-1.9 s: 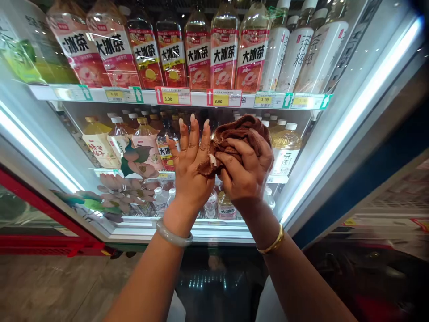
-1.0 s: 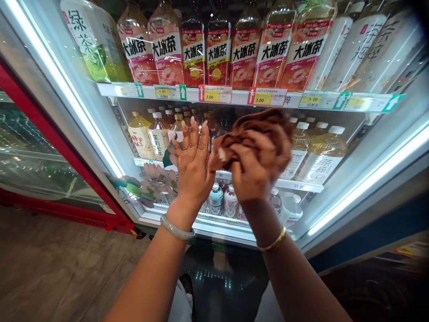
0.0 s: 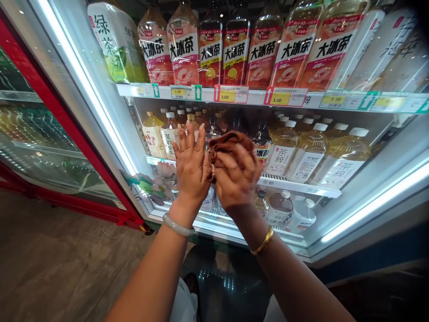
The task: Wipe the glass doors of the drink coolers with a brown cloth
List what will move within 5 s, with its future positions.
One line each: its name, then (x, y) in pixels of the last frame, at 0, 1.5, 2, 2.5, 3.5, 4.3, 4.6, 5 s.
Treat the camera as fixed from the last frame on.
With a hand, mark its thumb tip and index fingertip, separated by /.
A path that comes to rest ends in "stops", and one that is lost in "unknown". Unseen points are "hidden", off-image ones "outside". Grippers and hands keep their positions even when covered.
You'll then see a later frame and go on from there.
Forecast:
brown cloth: (231, 150) (312, 164) (344, 162) (377, 162) (403, 176) (391, 176) (346, 183) (313, 193)
left hand: (207, 154)/(201, 126) (293, 169)/(292, 133) (312, 170)/(322, 136) (333, 176)/(352, 143) (344, 181)/(368, 147) (321, 185)/(351, 157) (307, 192)/(331, 168) (281, 197)/(300, 176)
right hand: (220, 170)/(213, 167) (293, 179)/(286, 177) (328, 180)/(318, 177) (346, 180)/(339, 177) (369, 189)/(366, 182) (363, 194)/(358, 187) (329, 197)/(325, 193) (305, 203)/(300, 201)

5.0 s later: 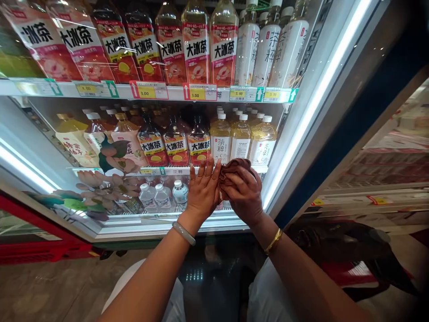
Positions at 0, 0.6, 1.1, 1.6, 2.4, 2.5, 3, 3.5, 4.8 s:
brown cloth: (236, 174) (224, 166) (194, 173) (172, 181) (170, 182) (170, 182) (163, 183) (170, 184) (174, 185)
left hand: (215, 182)/(219, 162) (189, 187)/(186, 167) (174, 190)/(168, 170) (160, 189)/(149, 169) (155, 192)/(145, 170) (157, 193)/(149, 170) (152, 190)/(136, 168) (157, 196)/(148, 173) (158, 192)/(150, 173)
right hand: (231, 183)/(227, 183) (209, 180)/(205, 179) (184, 187)/(179, 185) (167, 196)/(158, 191) (163, 196)/(155, 191) (164, 194)/(158, 191) (159, 193)/(153, 191) (165, 192)/(159, 191) (168, 195)/(165, 195)

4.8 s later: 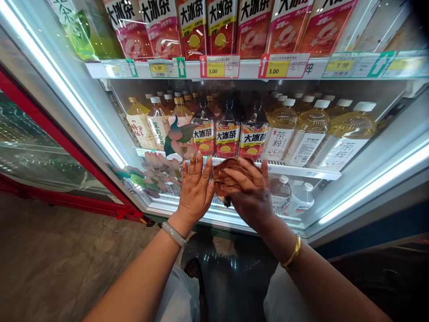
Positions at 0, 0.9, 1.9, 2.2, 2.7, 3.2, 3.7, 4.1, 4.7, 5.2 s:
brown cloth: (232, 177) (248, 171) (307, 166) (301, 174) (321, 177) (323, 177) (344, 177) (347, 177) (354, 180) (381, 174)
left hand: (210, 181)/(210, 160) (220, 175)/(222, 152) (255, 174)/(269, 151) (271, 179)/(285, 154) (280, 181)/(301, 156) (285, 182)/(305, 158) (297, 187)/(321, 161) (301, 189)/(331, 166) (314, 193)/(343, 170) (324, 196)/(345, 170)
right hand: (225, 187)/(222, 186) (240, 182)/(236, 182) (286, 180)/(286, 178) (288, 187)/(287, 185) (306, 189)/(305, 189) (312, 188)/(311, 189) (321, 189)/(322, 193) (324, 188)/(324, 190) (325, 201)/(322, 188) (350, 184)/(353, 182)

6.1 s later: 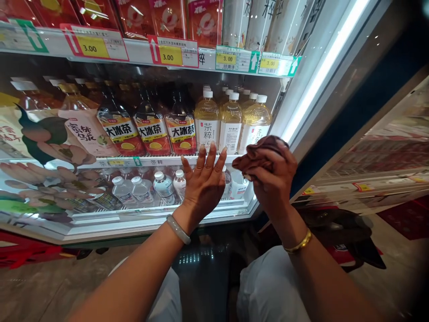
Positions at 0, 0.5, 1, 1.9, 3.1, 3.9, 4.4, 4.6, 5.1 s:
brown cloth: (261, 157) (257, 153) (236, 154) (190, 160) (153, 164) (108, 145) (99, 151) (131, 164) (120, 164)
left hand: (220, 175)/(223, 151) (208, 176)/(209, 151) (196, 176)/(196, 148) (166, 178)/(161, 150) (185, 198)/(169, 170) (130, 167)/(110, 144) (124, 164)/(96, 133) (146, 173)/(136, 155) (138, 173)/(125, 157)
right hand: (248, 168)/(245, 175) (243, 165)/(239, 169) (222, 171)/(219, 172) (177, 177)/(180, 178) (165, 197)/(153, 157) (153, 152)/(130, 125) (147, 153)/(122, 126) (149, 157)/(125, 132) (146, 159)/(124, 137)

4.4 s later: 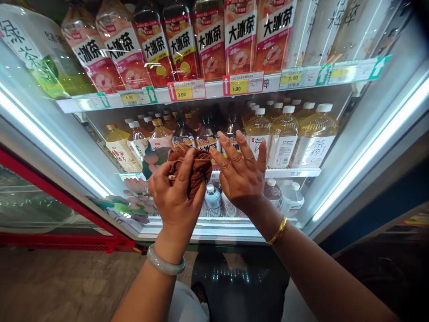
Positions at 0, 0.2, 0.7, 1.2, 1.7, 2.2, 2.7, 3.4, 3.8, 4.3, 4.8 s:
brown cloth: (190, 168) (209, 179) (200, 178) (175, 177) (156, 167) (154, 167) (163, 174) (177, 180) (184, 183) (194, 177) (204, 172)
left hand: (203, 178)/(193, 155) (217, 187)/(214, 171) (210, 186)/(205, 173) (185, 183)/(175, 170) (174, 180)/(157, 163) (173, 177)/(154, 161) (178, 183)/(161, 168) (189, 189)/(179, 175) (196, 190)/(187, 176) (206, 187)/(198, 171) (215, 182)/(207, 164)
right hand: (222, 169)/(211, 148) (224, 172)/(212, 153) (220, 175)/(209, 157) (194, 175)/(183, 156) (192, 177)/(180, 161) (192, 179)/(179, 163) (192, 182)/(182, 166) (199, 178)/(186, 161) (203, 180)/(189, 163) (218, 172)/(204, 151) (227, 165)/(223, 138)

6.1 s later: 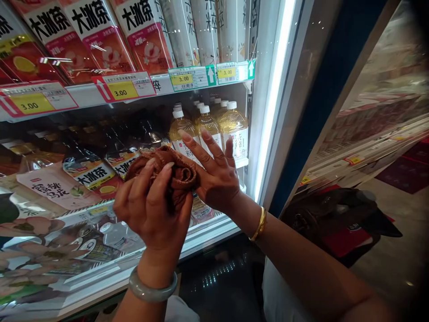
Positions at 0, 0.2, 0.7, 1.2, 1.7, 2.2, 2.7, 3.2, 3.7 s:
brown cloth: (164, 176) (137, 177) (144, 182) (154, 187) (163, 190) (170, 187) (174, 189) (161, 188) (163, 191)
left hand: (184, 190)/(166, 167) (170, 189)/(129, 167) (171, 192)/(147, 172) (177, 195)/(161, 178) (180, 199)/(170, 182) (185, 199)/(176, 182) (188, 200)/(180, 186) (182, 199)/(170, 183) (183, 199)/(172, 184)
right hand: (189, 173)/(173, 150) (190, 171)/(171, 152) (188, 175)/(173, 152) (188, 173)/(173, 152) (190, 175)/(174, 153) (191, 176)/(179, 151) stops

